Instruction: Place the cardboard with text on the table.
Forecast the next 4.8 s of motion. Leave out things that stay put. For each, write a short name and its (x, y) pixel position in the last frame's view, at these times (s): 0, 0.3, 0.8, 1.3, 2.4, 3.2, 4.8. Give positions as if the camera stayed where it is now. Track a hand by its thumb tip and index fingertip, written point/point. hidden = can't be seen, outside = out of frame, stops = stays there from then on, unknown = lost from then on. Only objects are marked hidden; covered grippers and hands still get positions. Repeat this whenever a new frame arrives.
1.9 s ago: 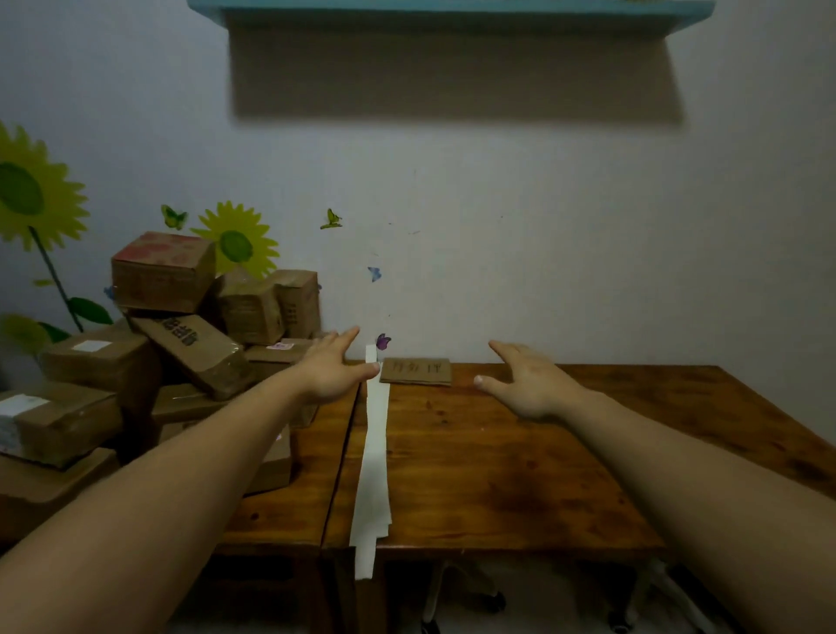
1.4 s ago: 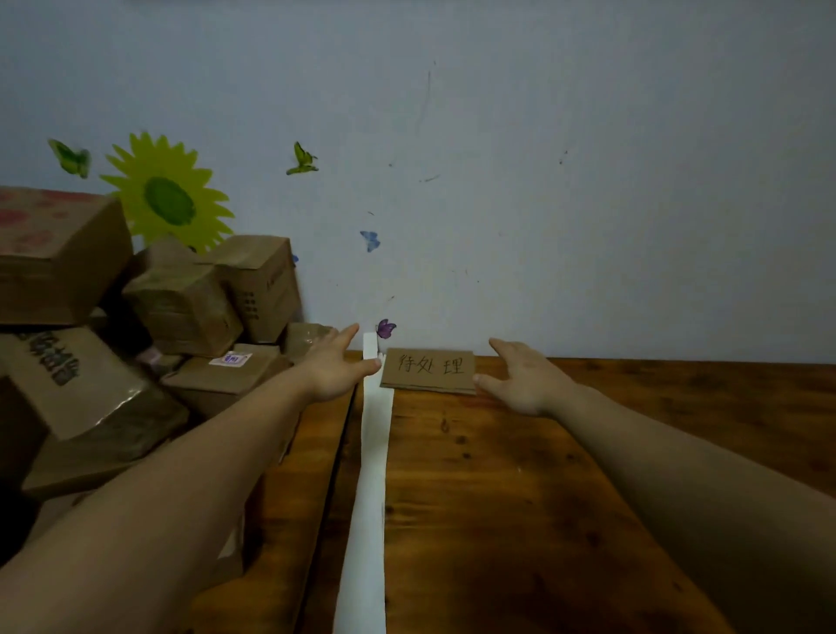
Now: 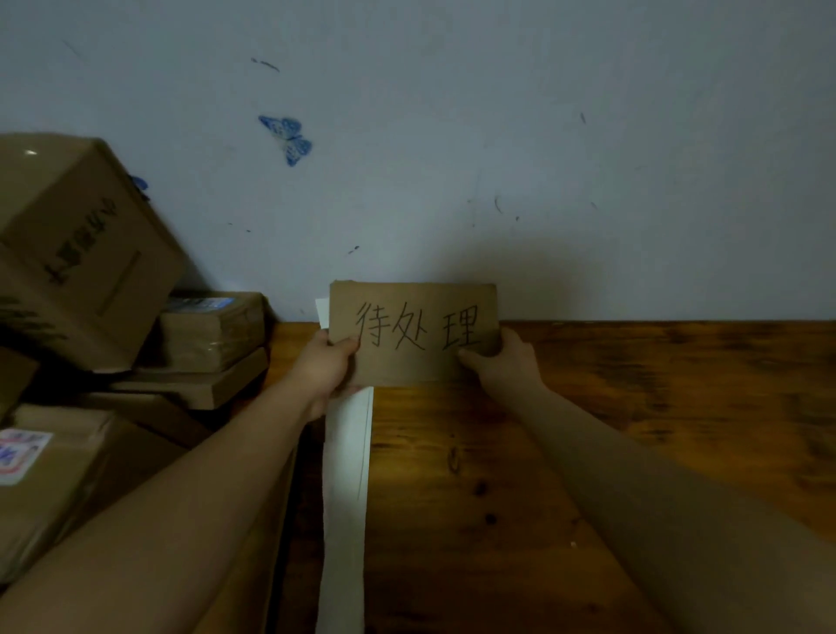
cardboard sign reading 待处理: (414, 332) (414, 312) (475, 369) (459, 354) (489, 363) stops
cardboard sign reading 处理中: hidden (298, 316) (295, 309) (320, 322) (644, 332) (687, 378) (694, 356)
left hand: (352, 336)/(353, 333) (280, 315)/(293, 313) (202, 316)/(214, 309) (232, 337)/(242, 326) (500, 332)/(501, 323) (517, 336)/(496, 322) outside
right hand: (461, 348)/(487, 333) (470, 334)/(489, 312) (520, 386)/(543, 363) (446, 380)/(462, 354) (746, 343)/(740, 342) (704, 439)/(680, 399) outside

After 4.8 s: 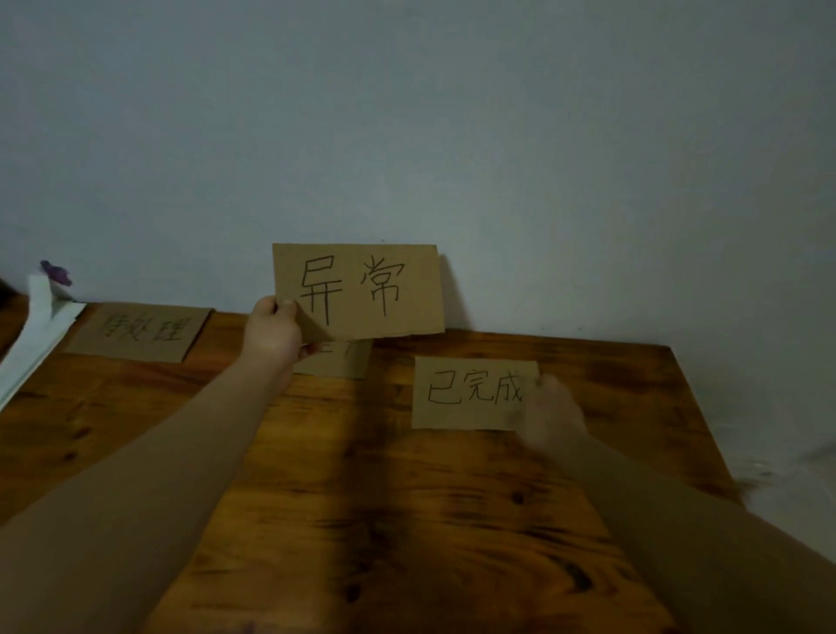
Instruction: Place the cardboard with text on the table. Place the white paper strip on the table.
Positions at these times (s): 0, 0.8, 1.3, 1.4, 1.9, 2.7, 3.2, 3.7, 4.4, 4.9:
cardboard sign reading 已完成: (475, 393) (605, 387) (605, 387) (605, 387) (605, 387) (506, 355) (469, 357) stops
cardboard sign reading 异常: (359, 292) (410, 316) (557, 341) (585, 351) (629, 398) (616, 370) (636, 359) stops
white paper strip: (33, 350) (33, 350) (33, 350) (33, 350) (33, 350) (33, 350) (33, 350) (33, 350) (33, 350) outside
left hand: (288, 301)/(296, 296) (347, 319)/(348, 315) (527, 381)/(514, 325) (563, 382)/(555, 330) (628, 429)/(607, 387) (540, 388)/(513, 358) (410, 361)/(361, 326) outside outside outside
right hand: (504, 413)/(514, 381) (477, 344)/(486, 323) (626, 394)/(647, 351) (660, 403)/(683, 361) (702, 434)/(711, 404) (622, 402)/(624, 373) (522, 350)/(528, 308) outside/(76, 391) outside outside

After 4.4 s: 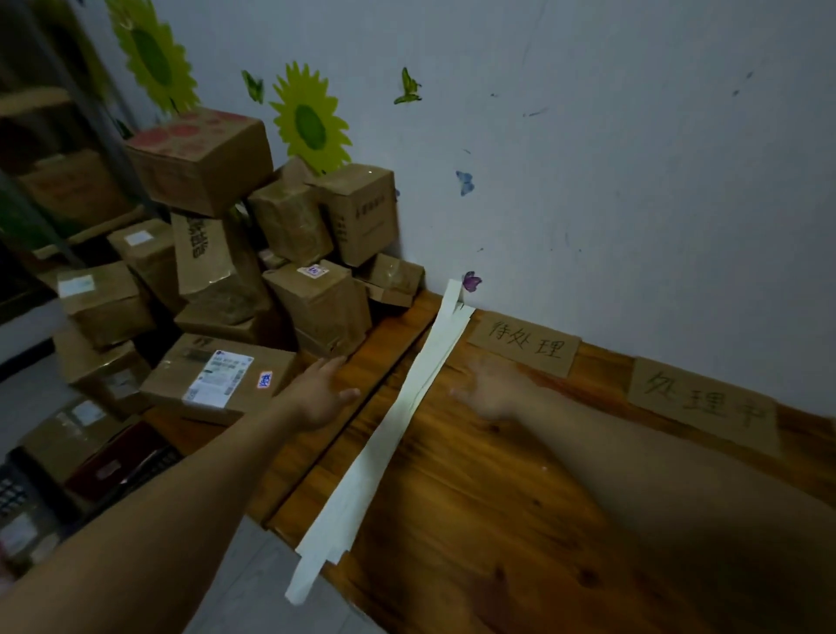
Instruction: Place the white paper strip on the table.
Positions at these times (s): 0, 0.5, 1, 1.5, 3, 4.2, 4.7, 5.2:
white paper strip: (389, 431) (371, 432) (367, 441) (360, 441) (598, 510) (566, 534) stops
white paper strip: hidden hidden hidden hidden (437, 338) (437, 338) (350, 441) (340, 439)
left hand: (358, 387)/(343, 350) (344, 451)/(366, 429) (345, 458)/(357, 443) (332, 461)/(350, 458) (619, 376)/(617, 357) (481, 423)/(478, 387) (359, 449)/(364, 447) (345, 450)/(352, 447)
right hand: (447, 386)/(462, 355) (356, 479)/(386, 479) (354, 491)/(384, 480) (360, 484)/(366, 485) (598, 534)/(599, 532) (493, 483)/(507, 472) (334, 489)/(373, 488) (351, 484)/(367, 484)

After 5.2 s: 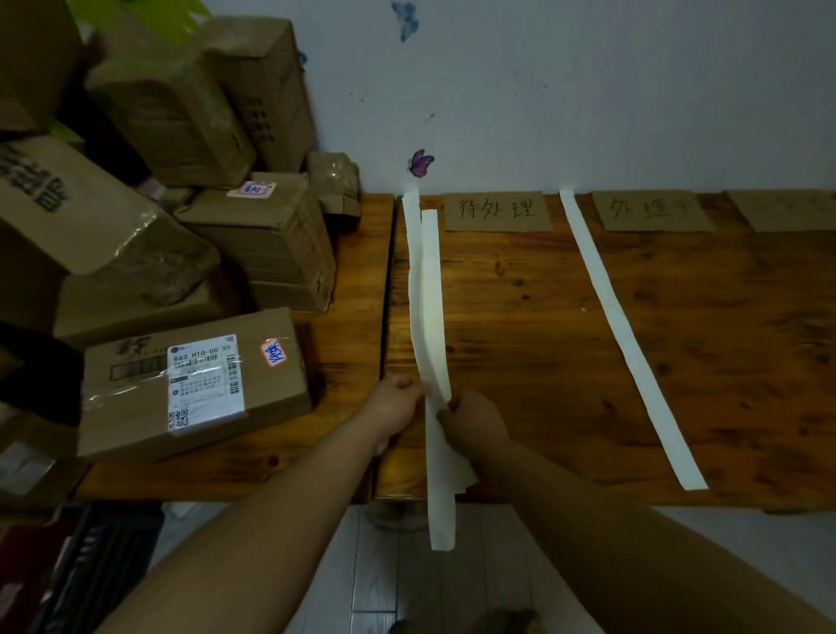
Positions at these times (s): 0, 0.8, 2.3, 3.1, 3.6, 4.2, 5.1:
white paper strip: (432, 366) (773, 361) (819, 315) (800, 313) stops
white paper strip: hidden (437, 289) (437, 289) (437, 289) (437, 289) (437, 376) (542, 372)
left hand: (426, 379)/(418, 377) (717, 238)/(704, 237) (791, 303)/(772, 274) (671, 275)/(619, 242) (468, 361)/(428, 327) (425, 364)/(431, 370) (530, 293)/(534, 292)
right hand: (440, 410)/(450, 402) (751, 381)/(766, 388) outside/(826, 345) (788, 301)/(757, 274) (560, 368)/(550, 341) (431, 431)/(460, 396) (552, 381)/(544, 381)

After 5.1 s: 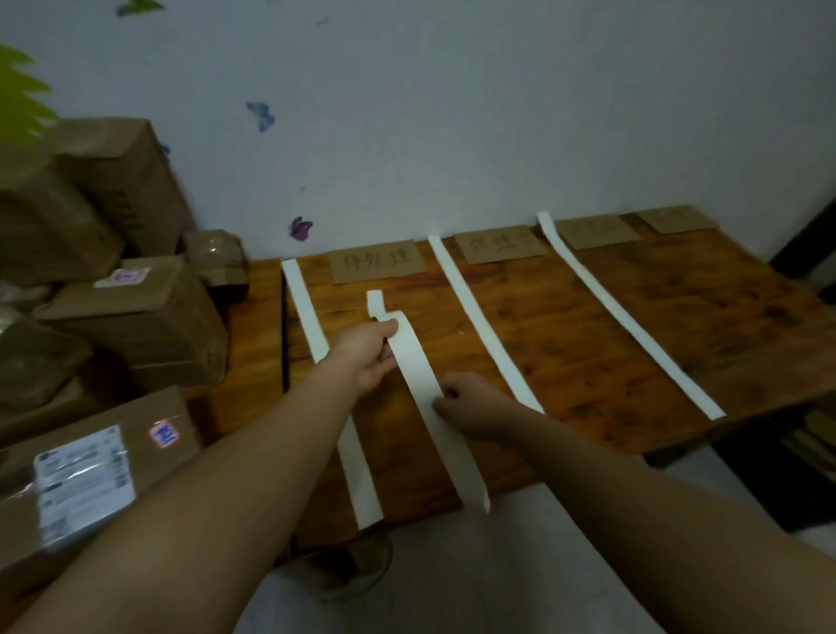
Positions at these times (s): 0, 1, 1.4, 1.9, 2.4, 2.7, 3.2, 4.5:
white paper strip: (426, 392) (752, 275) (762, 251) (747, 295) (730, 299) (710, 264) stops
left hand: (399, 328)/(403, 327) (733, 205)/(727, 202) (745, 191)/(741, 184) (725, 263)/(697, 240) (713, 282)/(690, 262) (699, 261)/(666, 244) (574, 292)/(527, 268) (336, 480)/(317, 431)
right hand: (429, 397)/(425, 399) (772, 298)/(764, 301) (781, 272)/(768, 276) (778, 312)/(757, 298) (766, 317)/(742, 306) (757, 280)/(735, 276) (657, 274)/(632, 262) (352, 460)/(326, 428)

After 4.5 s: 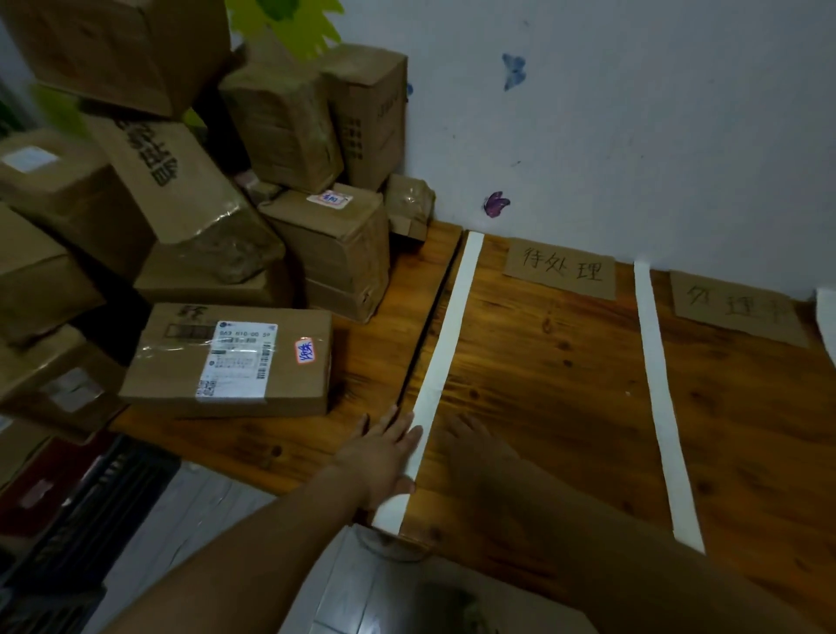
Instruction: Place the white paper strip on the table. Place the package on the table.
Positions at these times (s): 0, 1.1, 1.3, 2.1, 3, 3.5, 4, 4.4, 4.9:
cardboard package with red spots: (124, 50) (183, 63) (188, 66) outside (654, 127) (809, 194) outside outside outside
left hand: (420, 476)/(423, 416) outside outside outside (595, 193)/(614, 29) (785, 78)/(710, 61) outside outside outside
right hand: (443, 465)/(433, 418) outside (95, 4)/(137, 12) outside outside outside unknown

